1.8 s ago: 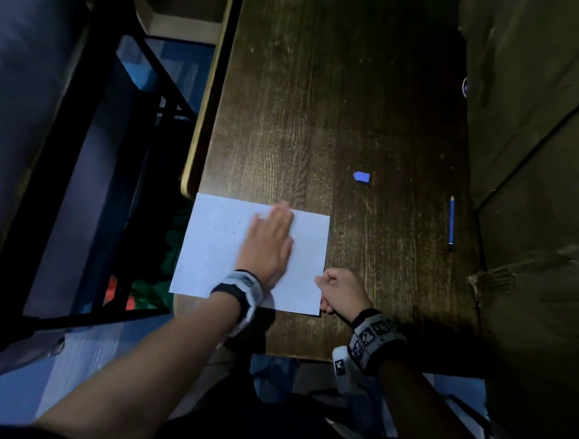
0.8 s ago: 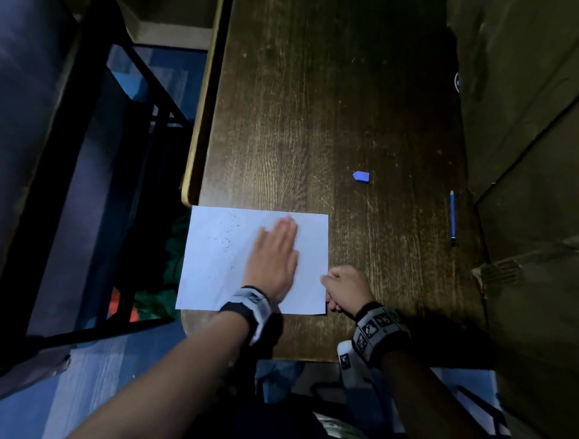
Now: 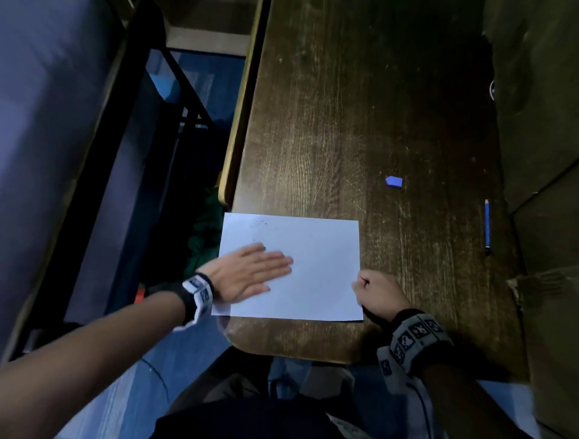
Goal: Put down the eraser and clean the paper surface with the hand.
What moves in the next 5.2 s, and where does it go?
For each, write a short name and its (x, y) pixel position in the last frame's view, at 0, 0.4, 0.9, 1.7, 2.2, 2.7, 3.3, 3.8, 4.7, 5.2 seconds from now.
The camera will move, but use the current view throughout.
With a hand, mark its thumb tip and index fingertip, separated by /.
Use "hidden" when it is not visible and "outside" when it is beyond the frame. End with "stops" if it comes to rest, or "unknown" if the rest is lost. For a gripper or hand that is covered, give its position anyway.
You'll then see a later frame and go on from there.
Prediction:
white sheet of paper: (289, 267) (289, 266) (287, 266) (287, 267) (291, 267) (292, 277) (294, 282) (290, 279) stops
left hand: (268, 283)/(288, 260) (284, 321)/(311, 302) (333, 266)/(344, 239) (257, 230)/(250, 206) (258, 218)/(250, 195) (267, 321)/(282, 288) (286, 270)/(290, 241) (243, 245)/(240, 219) (277, 267)/(279, 238) (313, 274)/(317, 245)
right hand: (361, 285)/(368, 294) (361, 287)/(367, 292) (355, 272)/(354, 231) (343, 249)/(351, 231) (342, 249)/(352, 234) (348, 268)/(344, 243) (359, 262)/(332, 242) (321, 270)/(331, 235) stops

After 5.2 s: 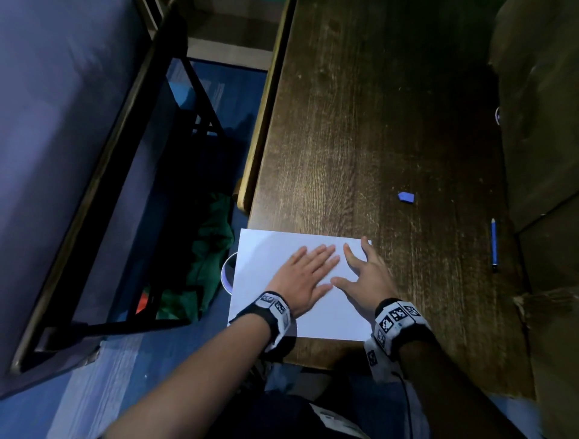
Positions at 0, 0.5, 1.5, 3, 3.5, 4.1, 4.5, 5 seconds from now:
left hand: (328, 283)/(332, 255) (310, 269)/(309, 239) (230, 243)/(215, 222) (349, 283)/(346, 250) (250, 239)/(231, 218) (253, 247)/(240, 221) (303, 257)/(297, 231) (284, 284)/(281, 253)
right hand: (334, 277)/(347, 244) (333, 276)/(346, 244) (360, 259)/(357, 239) (362, 253)/(350, 244) (369, 256)/(354, 237) (354, 255)/(358, 234) (358, 253)/(357, 234) (338, 260)/(356, 226)

